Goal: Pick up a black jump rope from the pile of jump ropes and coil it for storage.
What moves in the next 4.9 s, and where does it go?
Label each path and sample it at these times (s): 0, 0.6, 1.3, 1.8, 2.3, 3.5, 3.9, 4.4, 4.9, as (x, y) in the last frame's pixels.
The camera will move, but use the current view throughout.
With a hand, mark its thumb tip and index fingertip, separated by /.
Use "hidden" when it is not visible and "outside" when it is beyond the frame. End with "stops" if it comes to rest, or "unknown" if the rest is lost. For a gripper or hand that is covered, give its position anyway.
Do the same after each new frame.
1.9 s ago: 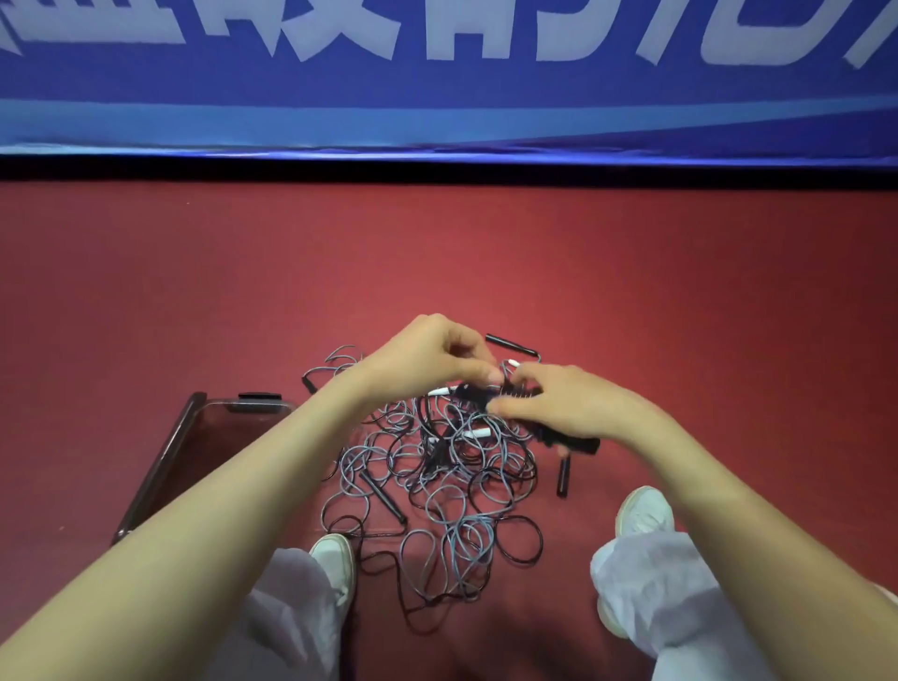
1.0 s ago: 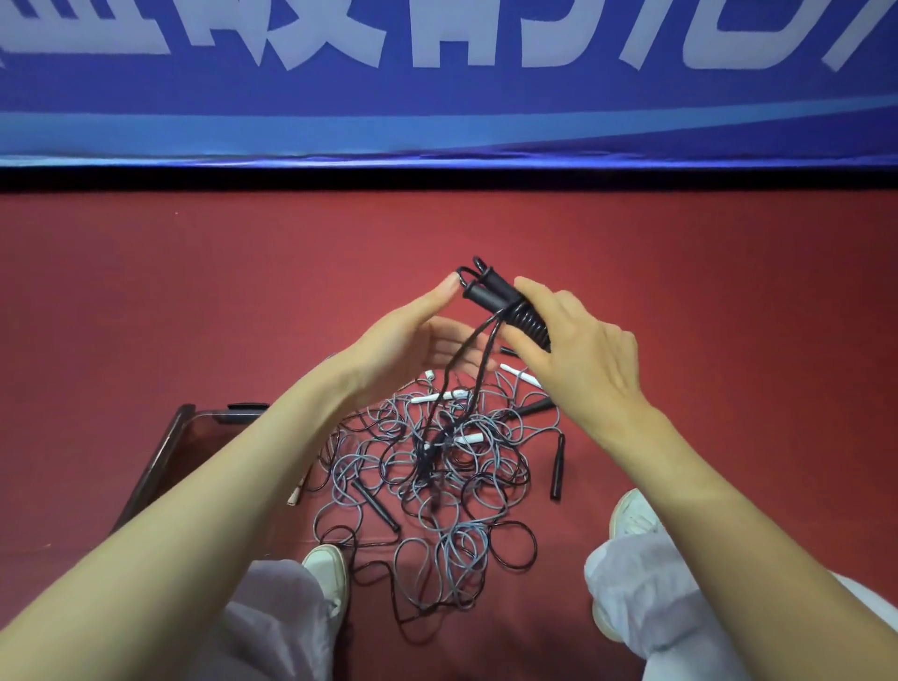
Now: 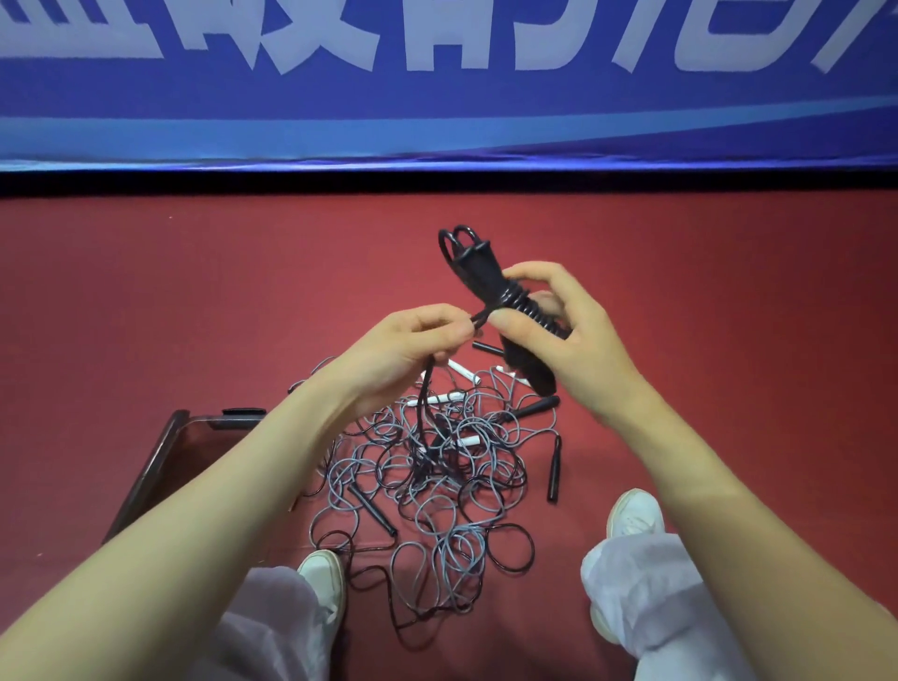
black jump rope with thick handles: (516, 309) (514, 343) (516, 430) (525, 316) (518, 355) (520, 331) (508, 356) (516, 372) (513, 431)
left hand: (479, 327)/(483, 334) (473, 318)/(499, 319) (471, 357)/(463, 366) (485, 349)/(495, 364) (488, 338)/(495, 319) (478, 332)/(482, 318) (473, 331)/(486, 312) (483, 331)/(493, 323) (439, 391)/(438, 391)
right hand: (487, 316)/(501, 283) (509, 297)/(474, 333) (468, 401)/(489, 446) (505, 318)/(516, 291) (507, 316)/(503, 336) (491, 324)/(523, 278) (488, 301)/(495, 318) (490, 309)/(480, 363) (452, 395)/(482, 438)

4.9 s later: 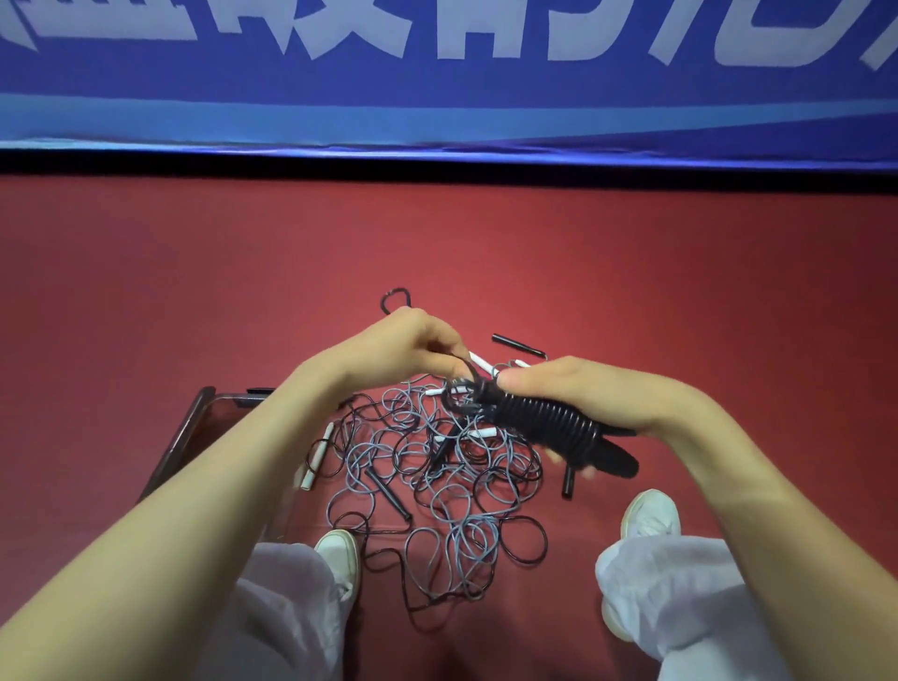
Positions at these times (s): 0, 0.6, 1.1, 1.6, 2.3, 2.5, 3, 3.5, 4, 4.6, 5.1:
black jump rope with thick handles: (544, 421) (552, 325) (550, 366) (573, 346) (542, 364) (547, 338) (535, 345) (492, 335) (494, 348) (496, 360) (502, 372)
left hand: (470, 379)/(468, 378) (511, 314)/(510, 311) (516, 330)/(517, 321) (498, 344)/(515, 349) (518, 332)/(525, 325) (520, 317)/(531, 299) (527, 319)/(537, 287) (501, 302)/(500, 295) (515, 326)/(517, 281) (517, 334)/(525, 286) (529, 346)/(538, 291)
right hand: (488, 381)/(513, 426) (531, 282)/(566, 307) (518, 307)/(517, 373) (572, 266)/(541, 346) (497, 345)/(504, 320) (508, 323)/(517, 302) (530, 277)/(512, 285) (540, 274)/(531, 270) (553, 276)/(545, 272) (537, 300)/(513, 292) (542, 317)/(560, 315)

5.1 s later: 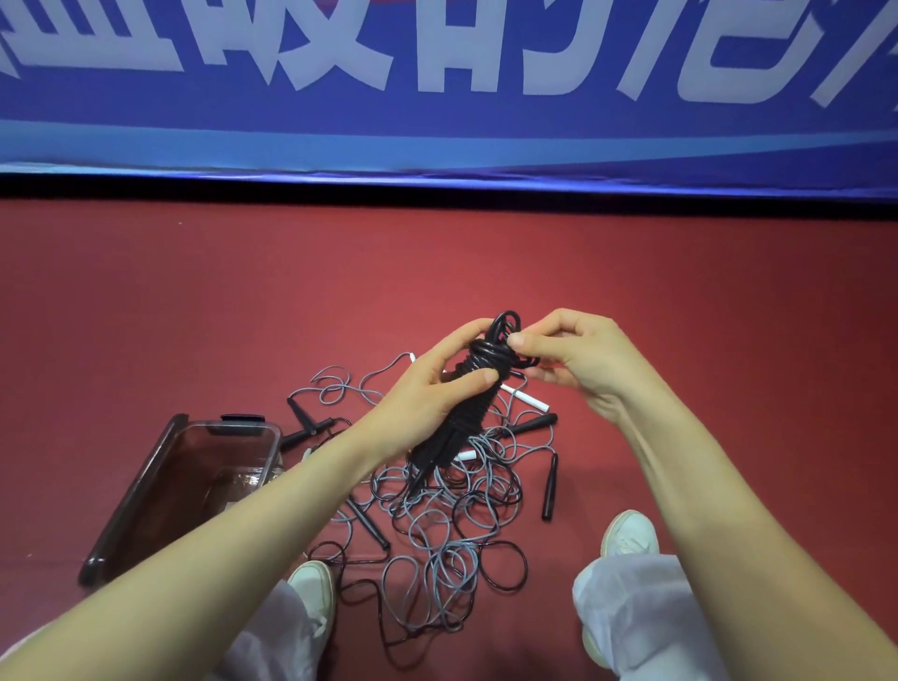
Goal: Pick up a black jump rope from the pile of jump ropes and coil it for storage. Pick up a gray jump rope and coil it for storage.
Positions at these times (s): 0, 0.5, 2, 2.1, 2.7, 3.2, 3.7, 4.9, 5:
black jump rope with thick handles: (469, 399) (459, 421) (466, 454) (455, 453) (473, 475) (430, 660) (422, 591) (423, 647) (418, 653)
left hand: (495, 373)/(502, 320) (493, 402)/(515, 347) (515, 410)/(499, 393) (496, 399)/(477, 402) (463, 465)/(466, 449) (420, 677)/(419, 643) (415, 607)/(412, 592) (422, 661)/(410, 632) (427, 662)/(408, 637)
right hand: (506, 345)/(523, 343) (511, 377)/(504, 355) (537, 310)/(537, 323) (515, 324)/(510, 336) (472, 468)/(487, 445) (430, 660)/(441, 635) (422, 591)/(434, 576) (440, 641)/(433, 623) (443, 642)/(429, 630)

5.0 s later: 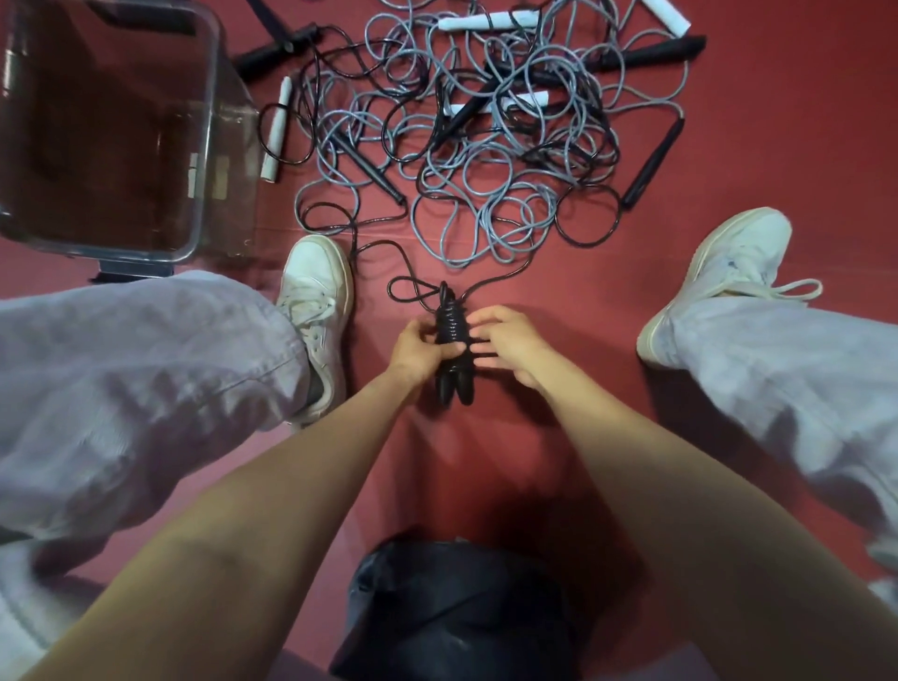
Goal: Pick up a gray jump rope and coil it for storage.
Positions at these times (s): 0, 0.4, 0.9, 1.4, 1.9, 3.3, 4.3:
gray jump rope with black handles: (488, 164) (488, 164) (488, 164) (488, 164) (488, 164) (504, 205) outside
black jump rope with slim handles: (369, 170) (370, 170) (378, 172) (410, 238) (448, 249) (442, 226) (446, 213)
left hand: (460, 349)/(440, 324) (447, 345)/(432, 316) (443, 281)/(417, 241) (489, 57)/(494, 69) (485, 165)/(488, 156) (446, 185)/(433, 185) outside
right hand: (480, 334)/(465, 321) (477, 292)/(469, 285) (494, 224)/(491, 218) (536, 116)/outside outside/(584, 16) (552, 239)/(547, 227) outside

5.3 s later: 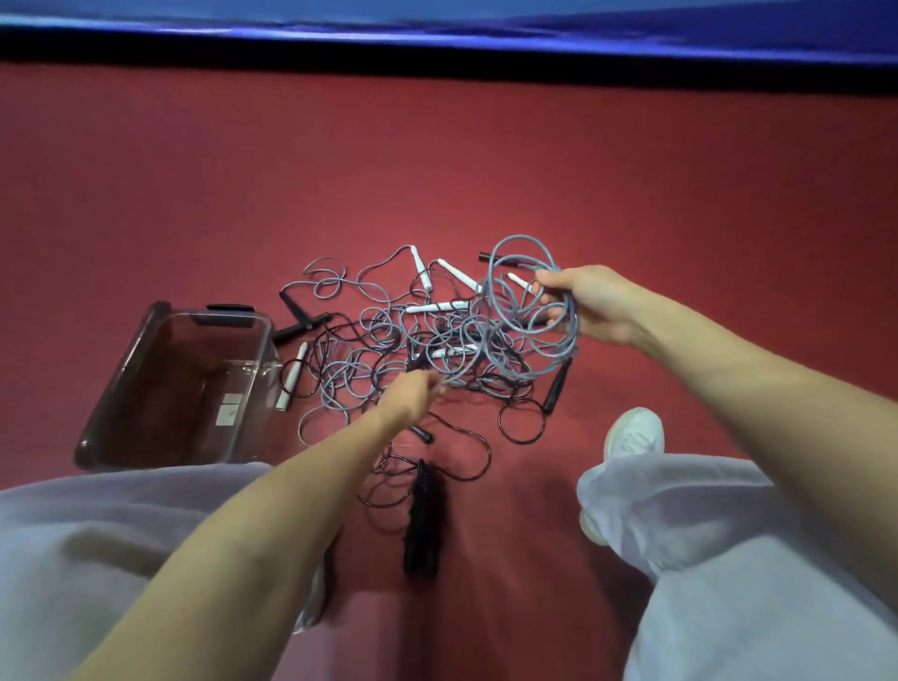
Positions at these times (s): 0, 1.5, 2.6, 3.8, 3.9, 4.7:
gray jump rope with black handles: (516, 320) (504, 293) (440, 290) (450, 309) (445, 313) (483, 319)
left hand: (444, 390)/(438, 398) (502, 338)/(502, 291) (402, 249)/(386, 180) (434, 212)/(420, 229) (422, 246)/(407, 250) (490, 272)/(491, 267)
right hand: (531, 280)/(532, 290) (532, 267)/(522, 263) (430, 301)/(422, 293) (517, 308)/(538, 316) (535, 300)/(551, 320) (501, 255)/(507, 265)

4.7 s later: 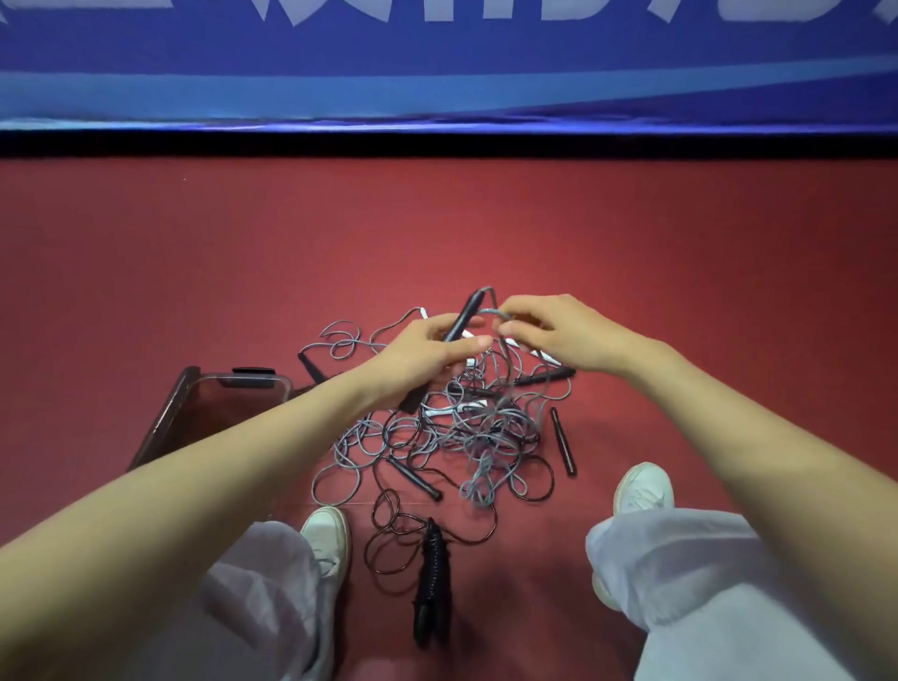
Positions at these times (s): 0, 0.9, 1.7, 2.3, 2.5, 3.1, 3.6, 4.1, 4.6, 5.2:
gray jump rope with black handles: (480, 386) (475, 374) (491, 364) (489, 354) (494, 330) (498, 295) (504, 324) (480, 274) (557, 222) (508, 248)
left hand: (487, 343)/(488, 338) (480, 338)/(478, 335) (493, 310)/(494, 309) (467, 301)/(466, 302) (506, 292)/(510, 288) (518, 297)/(484, 280) (466, 228)/(475, 272) (444, 218)/(441, 231) (493, 249)/(504, 285) (502, 257)/(500, 226)
right hand: (496, 327)/(501, 337) (504, 319)/(509, 332) (494, 320)/(506, 337) (551, 274)/(552, 272) (518, 236)/(508, 223) (490, 248)/(479, 255) (473, 299)/(468, 316) (484, 296)/(520, 304) (554, 188)/(553, 226) (479, 268)/(505, 261)

